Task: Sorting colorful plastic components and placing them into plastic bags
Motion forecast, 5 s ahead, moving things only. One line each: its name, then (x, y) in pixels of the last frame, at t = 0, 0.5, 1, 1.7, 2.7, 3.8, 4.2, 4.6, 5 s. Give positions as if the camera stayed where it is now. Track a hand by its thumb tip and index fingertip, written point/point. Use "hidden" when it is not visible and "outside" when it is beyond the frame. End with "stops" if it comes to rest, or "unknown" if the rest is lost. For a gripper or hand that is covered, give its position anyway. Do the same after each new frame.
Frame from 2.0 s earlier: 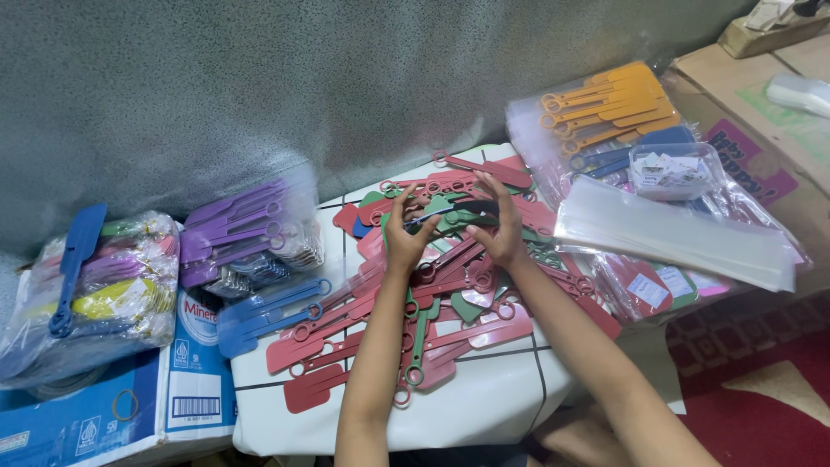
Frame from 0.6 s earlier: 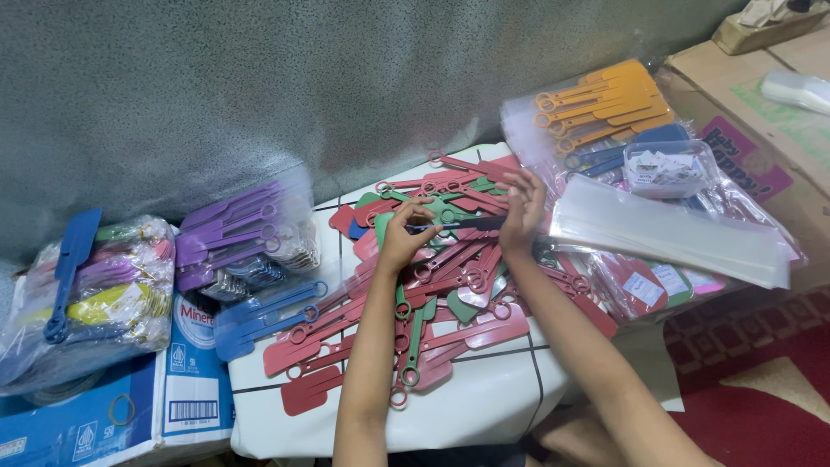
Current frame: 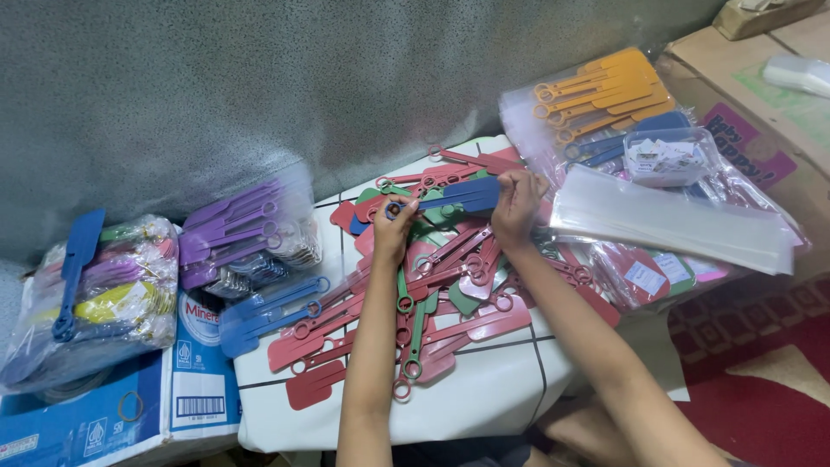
blue plastic spatula: (447, 200) (446, 198) (444, 198) (449, 201) (435, 213) (420, 228) (432, 221) (441, 231) (445, 233)
clear plastic bag: hidden hidden (668, 222) (670, 227) hidden (518, 185) (501, 189) stops
left hand: (415, 202)/(411, 200) (413, 201)/(407, 201) (411, 201)/(406, 200) (413, 200)/(410, 196) (415, 198)/(422, 198) (366, 197)/(373, 205) (393, 196)/(396, 202) (413, 198)/(418, 202) (421, 203)/(423, 205)
right hand: (502, 176)/(498, 183) (503, 157)/(508, 154) (581, 228)/(585, 198) (584, 210)/(590, 209) (448, 198)/(437, 197) (508, 177)/(507, 169) (473, 173)/(466, 205) (468, 191)/(517, 143) (448, 211)/(451, 187)

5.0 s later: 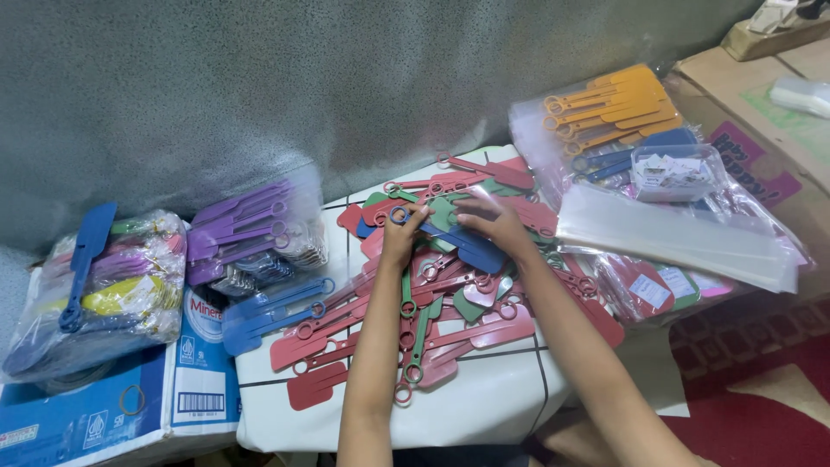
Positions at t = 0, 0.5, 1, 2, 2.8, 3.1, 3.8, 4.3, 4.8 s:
blue plastic spatula: (450, 239) (435, 208) (416, 190) (417, 195) (421, 201) (418, 202) (417, 201) (424, 198) (450, 199)
left hand: (428, 208)/(429, 211) (399, 200)/(405, 201) (380, 199)/(385, 195) (382, 198)/(390, 195) (385, 199)/(392, 197) (381, 199)/(388, 197) (379, 199)/(387, 198) (388, 201)/(393, 198) (417, 207)/(419, 199)
right hand: (455, 217)/(458, 194) (486, 190)/(489, 182) (490, 189)/(490, 185) (499, 183)/(501, 190) (501, 183)/(504, 195) (498, 184)/(501, 196) (493, 186)/(498, 197) stops

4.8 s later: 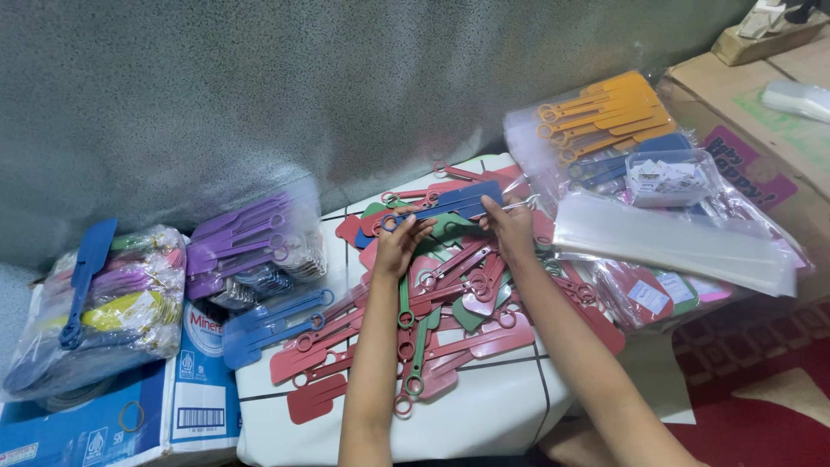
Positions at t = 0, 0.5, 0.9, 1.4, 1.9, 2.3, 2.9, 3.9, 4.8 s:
blue plastic spatula: (445, 209) (460, 202) (463, 203) (476, 200) (453, 185) (466, 194) (473, 191) (484, 187) (485, 186)
clear plastic bag: (511, 197) (508, 192) (498, 190) (493, 192) (472, 174) (475, 187) stops
left hand: (413, 217)/(415, 209) (438, 221)/(426, 206) (435, 219)/(430, 211) (439, 221)/(438, 211) (419, 214)/(416, 206) (423, 216)/(421, 208) (428, 217)/(424, 202) (396, 211)/(401, 211) (384, 209)/(391, 223)
right hand: (483, 195)/(492, 203) (495, 190)/(500, 198) (483, 197)/(489, 202) (468, 207)/(474, 216) (510, 191)/(510, 191) (516, 191)/(535, 165) (504, 196)/(516, 170) (516, 193)/(531, 167) (514, 196)/(530, 171)

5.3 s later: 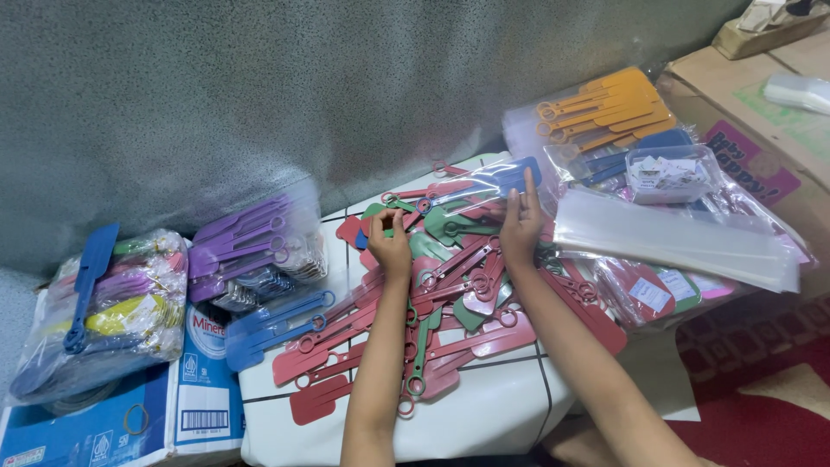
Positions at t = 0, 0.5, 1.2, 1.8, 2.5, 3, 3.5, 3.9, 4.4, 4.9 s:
left hand: (397, 208)/(394, 211) (415, 214)/(407, 204) (421, 214)/(416, 206) (422, 214)/(418, 207) (423, 214)/(420, 208) (422, 214)/(420, 208) (433, 217)/(432, 211) (430, 218)/(428, 212) (425, 215)/(418, 209) (429, 215)/(427, 208)
right hand: (514, 193)/(530, 168) (514, 193)/(530, 168) (505, 195)/(521, 171) (497, 196)/(513, 170) (497, 196)/(511, 172) (496, 197)/(504, 173) (495, 202)/(532, 165) (508, 190)/(521, 170) (498, 197)/(533, 171) (498, 196)/(533, 169)

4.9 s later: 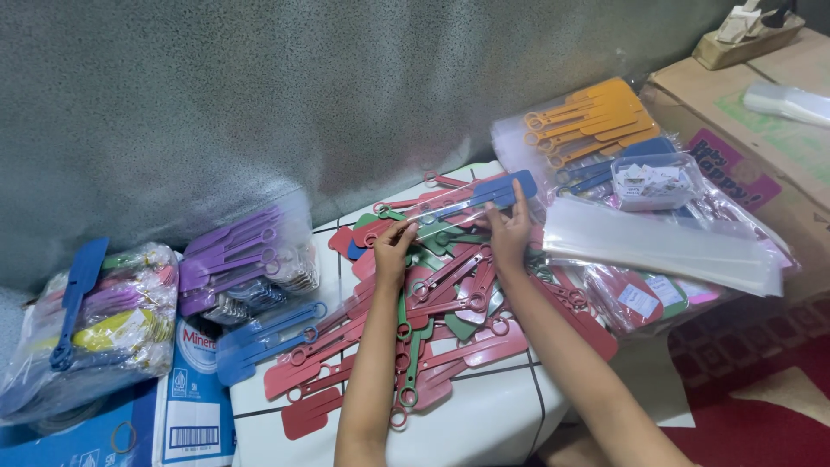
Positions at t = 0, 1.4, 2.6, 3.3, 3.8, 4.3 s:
blue plastic spatula: (477, 200) (506, 188) (593, 168) (624, 161) stops
clear plastic bag: (468, 204) (491, 192) (582, 171) (612, 166) stops
left hand: (419, 225)/(417, 219) (379, 225)/(402, 243) (389, 224)/(403, 234) (391, 224)/(406, 235) (392, 224)/(406, 233) (354, 233)/(373, 236)
right hand: (487, 206)/(520, 179) (497, 196)/(507, 175) (596, 144)/(618, 141) (519, 203)/(542, 155) (518, 194)/(542, 170) (474, 224)/(485, 201)

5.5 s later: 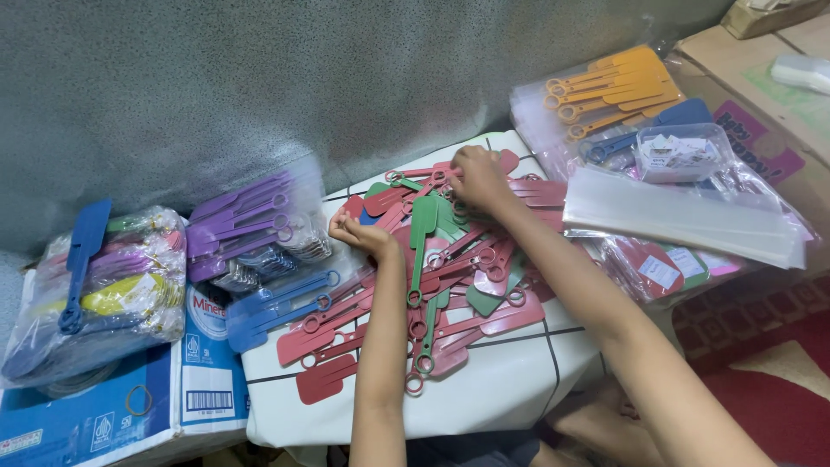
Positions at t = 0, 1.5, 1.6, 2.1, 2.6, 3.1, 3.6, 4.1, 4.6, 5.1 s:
blue plastic spatula: (367, 217) (367, 217) (367, 217) (367, 217) (386, 209) (376, 198) (397, 148) (421, 165) (417, 171) (420, 174)
left hand: (344, 219)/(340, 216) (338, 217)/(342, 207) (339, 217)/(342, 208) (361, 211)/(353, 210) (387, 212)/(370, 207) (361, 191)/(358, 188) (335, 149)/(325, 143) (368, 174)/(361, 170) (410, 172)/(356, 176) (370, 176)/(360, 186)
right hand: (450, 177)/(454, 171) (369, 225)/(377, 209) (366, 226)/(374, 204) (422, 166)/(424, 158) (455, 158)/(453, 149) (472, 169)/(472, 164) (466, 150)/(462, 159) (477, 149)/(479, 148) (474, 156)/(470, 154) (476, 156)/(472, 155)

